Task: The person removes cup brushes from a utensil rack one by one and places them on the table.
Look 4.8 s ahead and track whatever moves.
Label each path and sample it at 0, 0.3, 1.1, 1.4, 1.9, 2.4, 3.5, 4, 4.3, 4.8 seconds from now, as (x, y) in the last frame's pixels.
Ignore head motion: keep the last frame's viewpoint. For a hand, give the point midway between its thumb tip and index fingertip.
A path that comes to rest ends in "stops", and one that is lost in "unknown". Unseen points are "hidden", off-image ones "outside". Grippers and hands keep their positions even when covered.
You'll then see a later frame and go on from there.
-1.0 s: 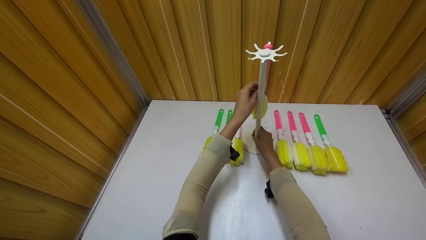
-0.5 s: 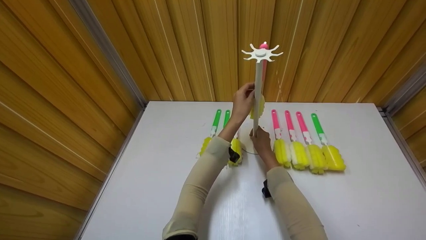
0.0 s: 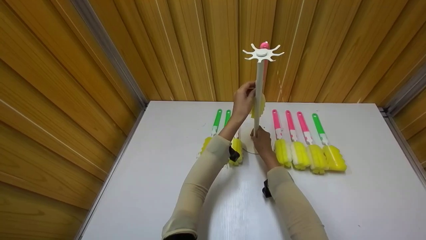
pink-handled yellow sponge cup brush: (262, 84) (262, 84) (251, 79) (246, 81) (238, 89) (229, 100) (216, 110) (209, 113) (206, 114) (200, 116)
left hand: (262, 88) (262, 87) (254, 86) (249, 89) (241, 95) (233, 101) (219, 109) (213, 111) (209, 114) (204, 117)

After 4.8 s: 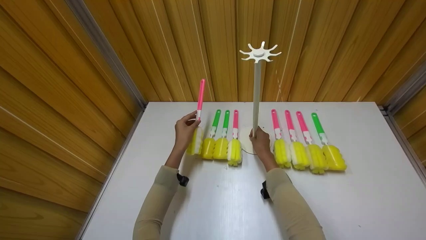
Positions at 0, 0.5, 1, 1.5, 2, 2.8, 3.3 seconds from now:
pink-handled yellow sponge cup brush: (198, 117) (195, 122) (196, 123) (200, 127) (199, 128) (202, 133) (202, 133)
left hand: (202, 118) (199, 121) (201, 122) (204, 124) (203, 126) (206, 132) (207, 132)

